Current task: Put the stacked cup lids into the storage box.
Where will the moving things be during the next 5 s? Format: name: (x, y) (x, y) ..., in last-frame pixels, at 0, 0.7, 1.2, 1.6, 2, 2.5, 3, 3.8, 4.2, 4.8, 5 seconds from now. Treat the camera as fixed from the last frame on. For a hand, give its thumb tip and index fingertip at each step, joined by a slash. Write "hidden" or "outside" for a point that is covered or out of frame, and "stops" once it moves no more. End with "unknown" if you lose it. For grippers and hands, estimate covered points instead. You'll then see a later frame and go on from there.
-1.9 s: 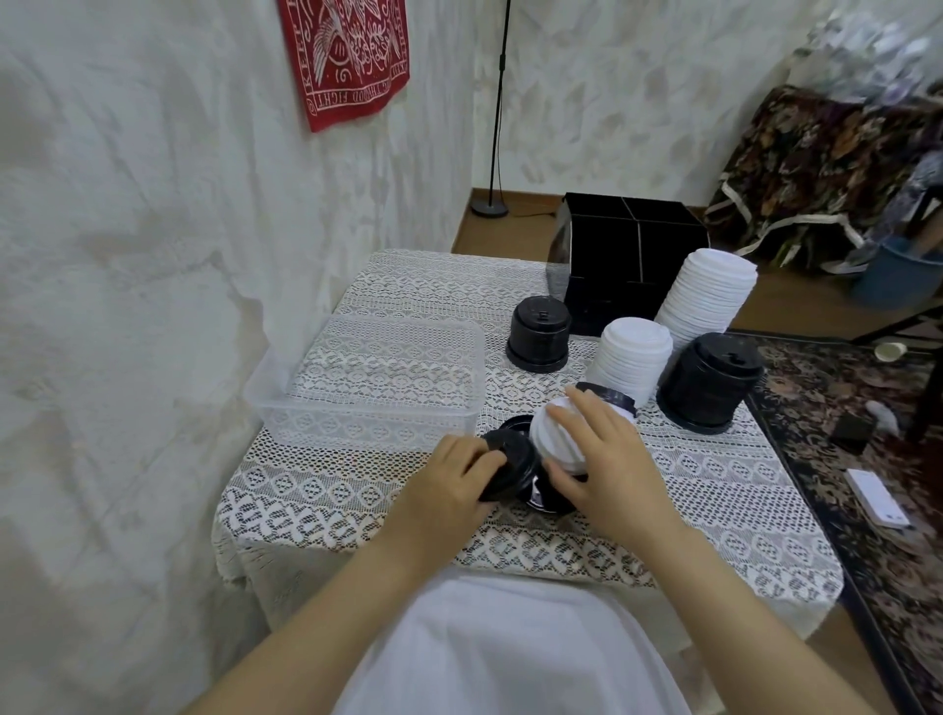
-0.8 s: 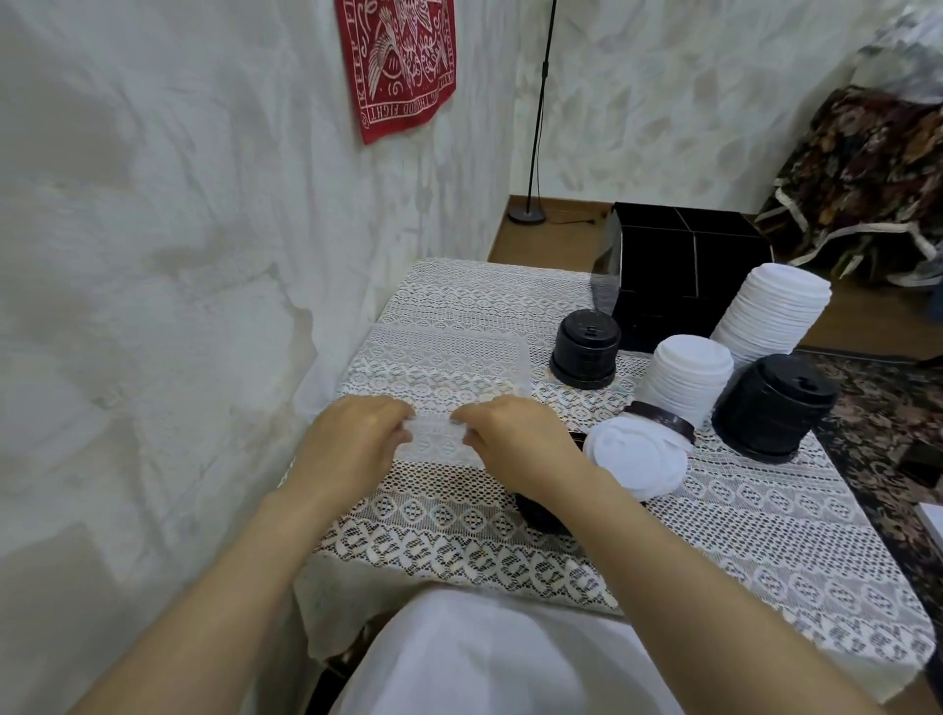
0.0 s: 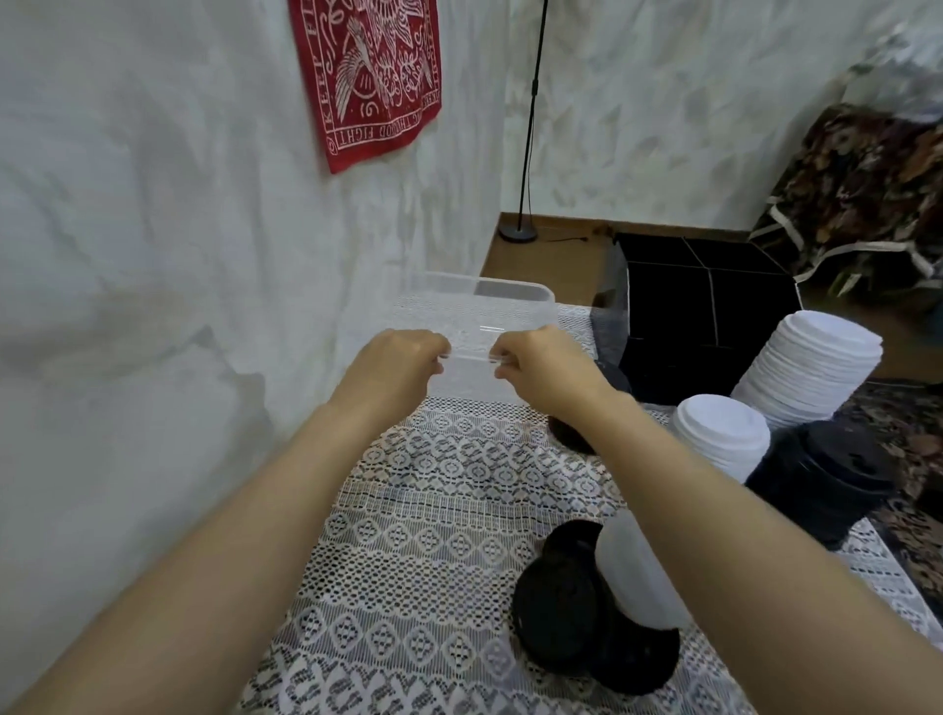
clear plastic storage box: (454, 333) (495, 311) (502, 317) stops
black cup lid: (558, 609) (558, 609) (558, 609) (558, 609) (558, 609) (561, 581) (525, 562) (487, 562) (521, 594) (547, 603) (546, 601)
black cup lid: (634, 653) (634, 653) (634, 653) (634, 653) (634, 653) hidden hidden (518, 480) (519, 491) stops
black cup lid: (573, 540) (573, 540) (573, 540) (573, 540) (573, 540) (573, 540) (573, 540) (527, 451) stops
white cup lid: (641, 572) (641, 572) (641, 572) (641, 572) (641, 572) (649, 574) (609, 566) (546, 494) (556, 512) stops
white cup lid: hidden hidden hidden hidden hidden hidden (655, 522) (630, 482) (632, 494) stops
white cup lid: hidden hidden hidden hidden hidden hidden (691, 539) (664, 519) (676, 533) (702, 559) (702, 559)
left hand: (431, 360)/(443, 349) (479, 326)/(489, 320) (495, 332)/(504, 307) (529, 342)/(539, 305) (561, 428)/(568, 386) (606, 646)/(582, 520) (557, 634)/(546, 514) (499, 620)/(509, 508) (523, 665)/(540, 552) (550, 667)/(568, 553) (550, 666)/(563, 552)
right hand: (499, 365)/(495, 358) (538, 336)/(537, 330) (531, 341)/(535, 319) (537, 334)/(536, 307) (577, 428)/(569, 384) (606, 637)/(606, 523) (584, 643)/(582, 539) (536, 531)/(536, 449) (601, 566)/(596, 498) (649, 511)/(695, 479) (649, 541)/(708, 484)

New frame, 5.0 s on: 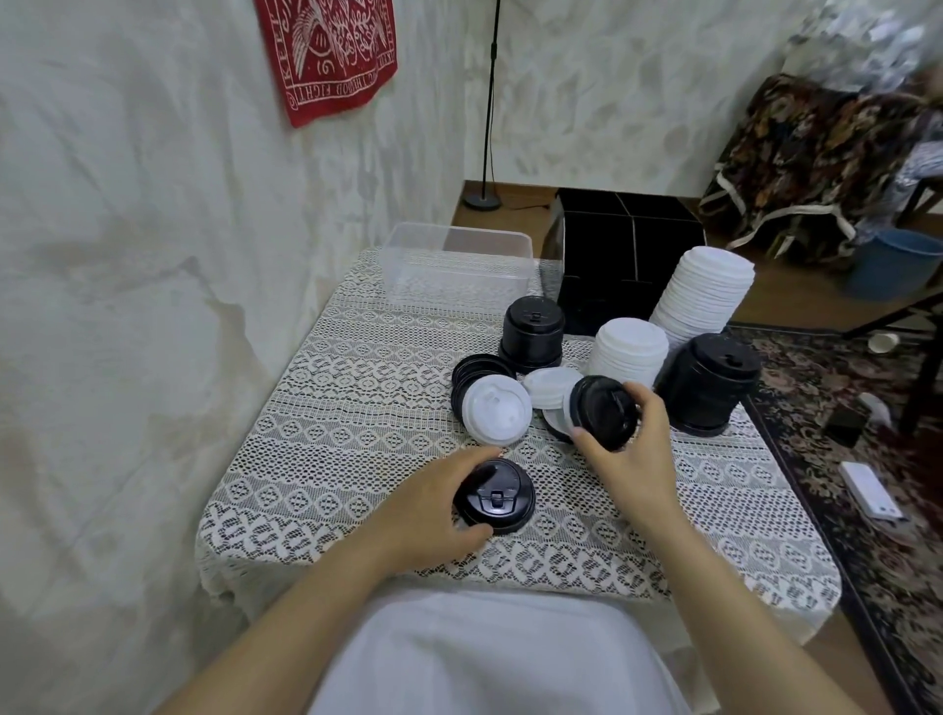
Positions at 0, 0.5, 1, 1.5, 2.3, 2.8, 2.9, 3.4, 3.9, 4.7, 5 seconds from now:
black cup lid: (604, 413) (563, 492) (568, 502) (578, 505) (495, 493) (493, 499) (496, 500) (496, 500) (496, 497) stops
black cup lid: (466, 394) (466, 394) (466, 394) (466, 394) (466, 394) (466, 394) (466, 394) (476, 397) (486, 400) (525, 438) (541, 478)
white cup lid: (497, 410) (497, 410) (497, 410) (497, 410) (497, 410) (497, 410) (497, 410) (465, 392) (428, 416) stops
left hand: (491, 522)/(502, 441) (489, 515)/(493, 439) (488, 514)/(492, 438) (489, 517)/(491, 438) (481, 530)/(484, 432) (498, 529)/(494, 447) stops
right hand: (570, 429)/(616, 383) (532, 515)/(566, 433) (556, 536)/(557, 440) (570, 549)/(564, 446) (482, 538)/(485, 454) (490, 494)/(488, 445) (496, 445)/(503, 400) (446, 416)/(467, 350) (488, 421)/(472, 360) (549, 435)/(545, 425) (582, 515)/(582, 504)

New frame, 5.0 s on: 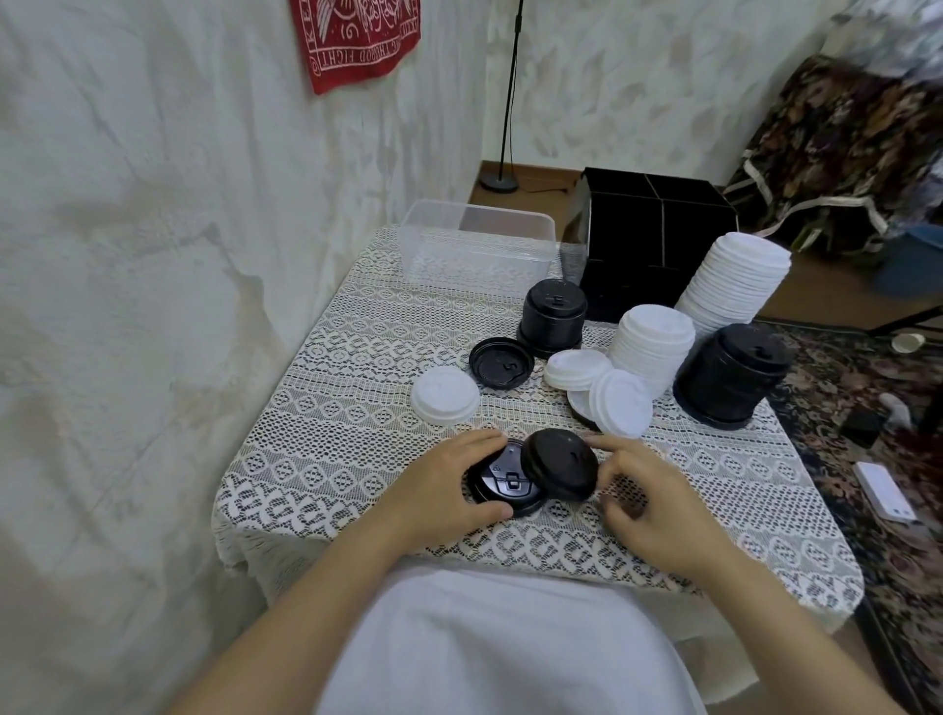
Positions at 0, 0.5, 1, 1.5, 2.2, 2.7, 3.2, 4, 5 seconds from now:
black cup lid: (560, 463) (554, 466) (543, 460) (511, 471) (513, 474) (528, 465) (531, 464) (535, 467) hidden
black cup lid: (501, 363) (501, 363) (501, 363) (501, 363) (501, 363) (507, 360) (450, 416) (490, 425) (539, 457)
left hand: (510, 505)/(509, 424) (512, 505)/(510, 426) (512, 513)/(505, 414) (504, 517)/(503, 420) (503, 461)/(503, 420) (480, 379)/(489, 367) (444, 361)/(464, 362) (488, 471)/(489, 386) (530, 480)/(538, 421)
right hand: (599, 502)/(601, 491) (552, 502)/(558, 409) (546, 505)/(541, 430) (514, 515)/(501, 445) (517, 519)/(504, 451) (531, 510)/(518, 444) (531, 508)/(520, 442) (534, 512)/(544, 409) (538, 497)/(529, 434)

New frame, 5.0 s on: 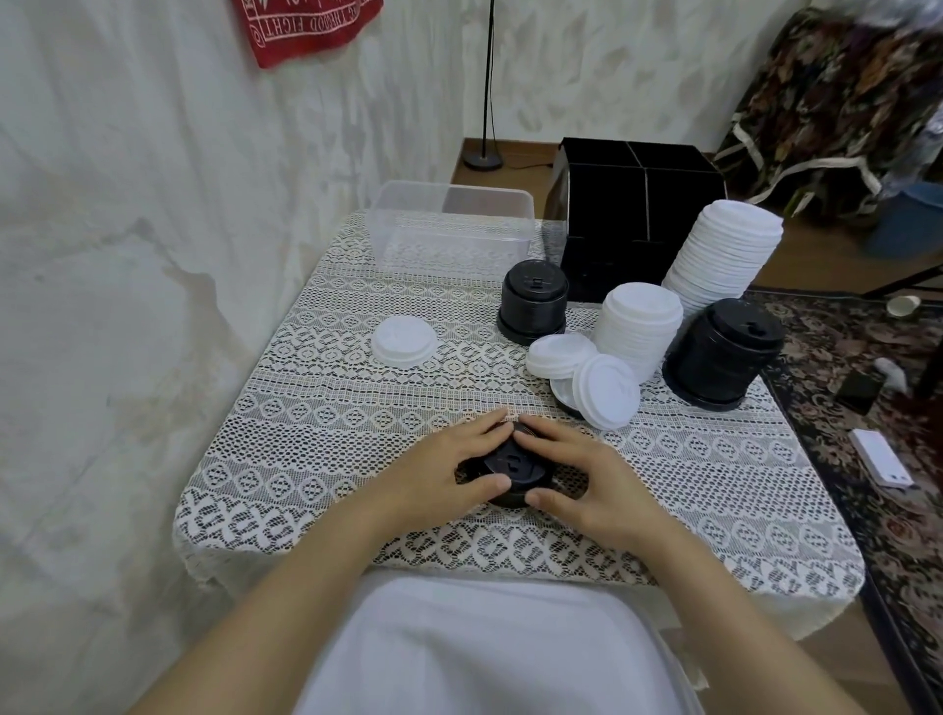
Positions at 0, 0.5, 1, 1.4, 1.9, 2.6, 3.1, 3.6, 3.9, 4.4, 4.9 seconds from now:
black cup lid: (511, 460) (510, 464) (506, 469) (505, 473) (501, 478) (501, 475) (482, 479) hidden hidden hidden hidden
black cup lid: (564, 407) (564, 407) (564, 407) (569, 409) (576, 419) (584, 406) (531, 443) (502, 463) (501, 466) (502, 471) (508, 392)
white cup lid: (606, 391) (606, 391) (604, 391) (602, 387) hidden hidden (632, 422) stops
left hand: (510, 478)/(517, 414) (510, 486)/(514, 416) (509, 505)/(512, 424) (508, 506)/(513, 426) (500, 510)/(509, 431) (502, 510)/(509, 429) (502, 506)/(496, 412) (507, 520)/(489, 406) (502, 496)/(495, 414) (500, 521)/(502, 421) (508, 447)/(499, 353)
right hand: (521, 495)/(508, 428) (512, 501)/(506, 429) (570, 419)/(595, 376) (574, 433)/(585, 420) (607, 382)/(590, 374) (557, 438)/(588, 370) (537, 478)/(539, 410) (520, 489)/(518, 450) (522, 493)/(520, 451) (519, 516)/(522, 457) (525, 441)/(526, 381)

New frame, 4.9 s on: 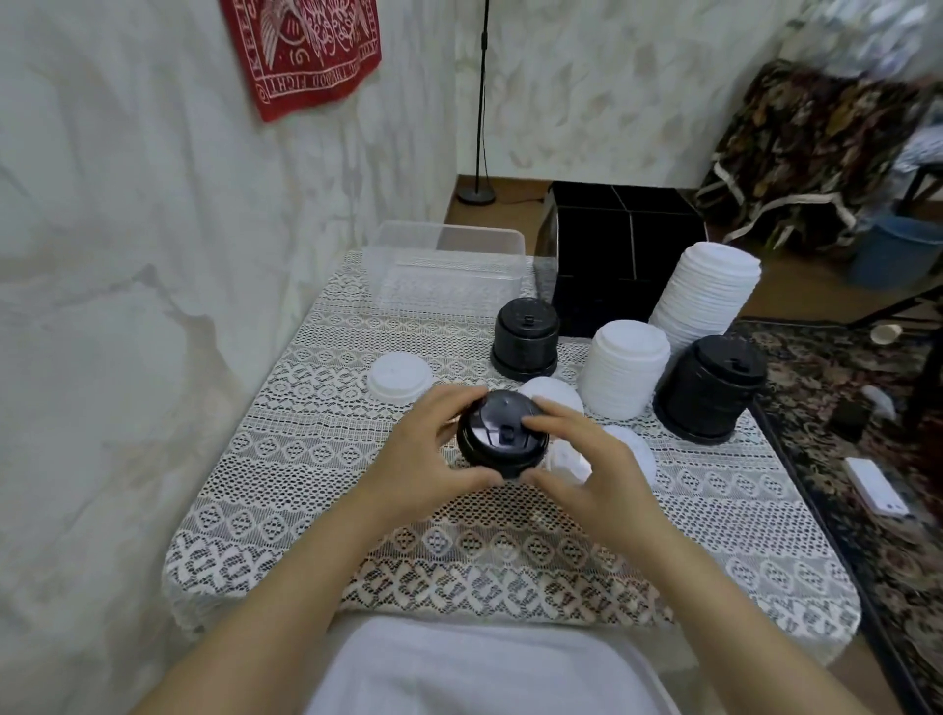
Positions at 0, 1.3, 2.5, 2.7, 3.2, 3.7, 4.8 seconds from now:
black cup lid: (502, 429) (527, 310) stops
white cup lid: (629, 454) (629, 454) (629, 454) (629, 454) (629, 454) (629, 454) (601, 468)
white cup lid: (569, 460) (569, 460) (569, 460) (569, 460) (572, 465) (504, 493) (510, 495)
left hand: (503, 482)/(493, 390) (532, 333)/(514, 294) (496, 338)/(504, 309) (518, 413)/(532, 395) (533, 483)/(546, 437) (490, 508)/(497, 427) (518, 527)/(504, 446)
right hand: (520, 476)/(519, 417) (529, 317)/(532, 293) (531, 370)/(533, 327) (551, 450)/(559, 398) (531, 492)/(557, 408) (493, 533)/(496, 424) (579, 494)/(601, 423)

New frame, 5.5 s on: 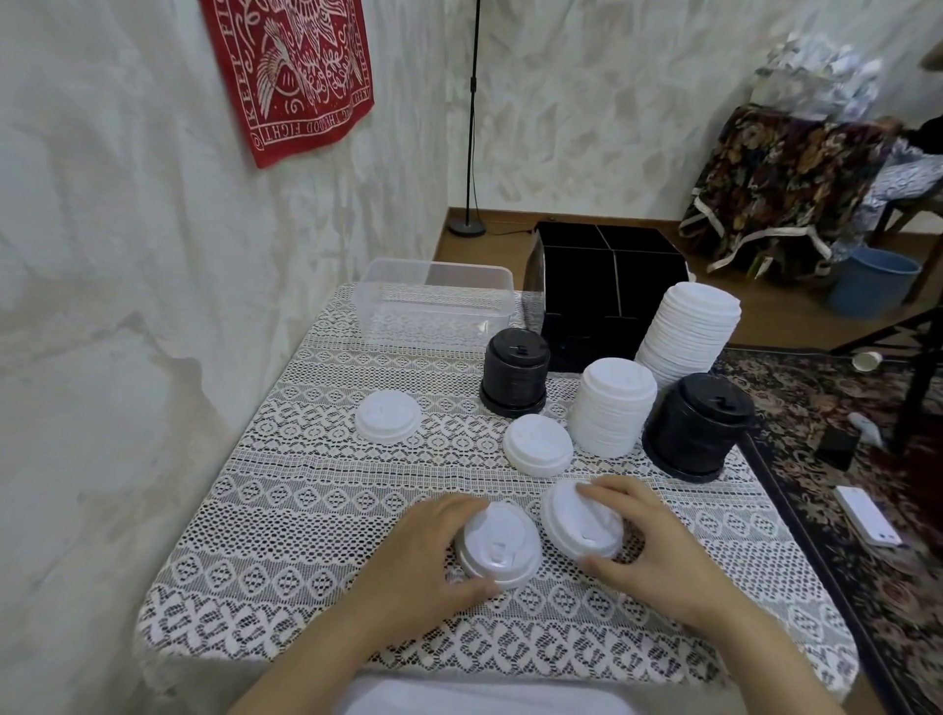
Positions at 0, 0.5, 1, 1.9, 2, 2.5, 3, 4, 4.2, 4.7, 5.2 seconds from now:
white cup lid: (387, 416) (387, 416) (387, 416) (387, 416) (387, 416) (387, 416) (387, 416) (407, 433) (412, 442) (501, 512) (502, 534)
white cup lid: (536, 444) (536, 444) (536, 444) (552, 470) (553, 470) (510, 525) (499, 533) (498, 538) (498, 539) (508, 564) hidden
white cup lid: (582, 520) (498, 537) (499, 541) (498, 542) (499, 543) (485, 561) hidden hidden hidden hidden hidden
left hand: (508, 584)/(489, 486) (501, 584)/(486, 474) (506, 574)/(493, 486) (503, 575)/(489, 485) (502, 576)/(490, 485) (508, 589)/(475, 457) (505, 566)/(492, 481) (404, 467)/(394, 412) (407, 473)/(409, 418) (526, 548)/(489, 469) (520, 578)/(492, 488)
right hand: (576, 563)/(572, 485) (485, 580)/(482, 501) (496, 554)/(493, 488) (539, 506)/(532, 446) (540, 504)/(536, 446) (502, 577)/(493, 494) (493, 582)/(482, 506) (494, 589)/(483, 513) (497, 586)/(485, 512) (492, 589)/(528, 463) (510, 576)/(498, 513)

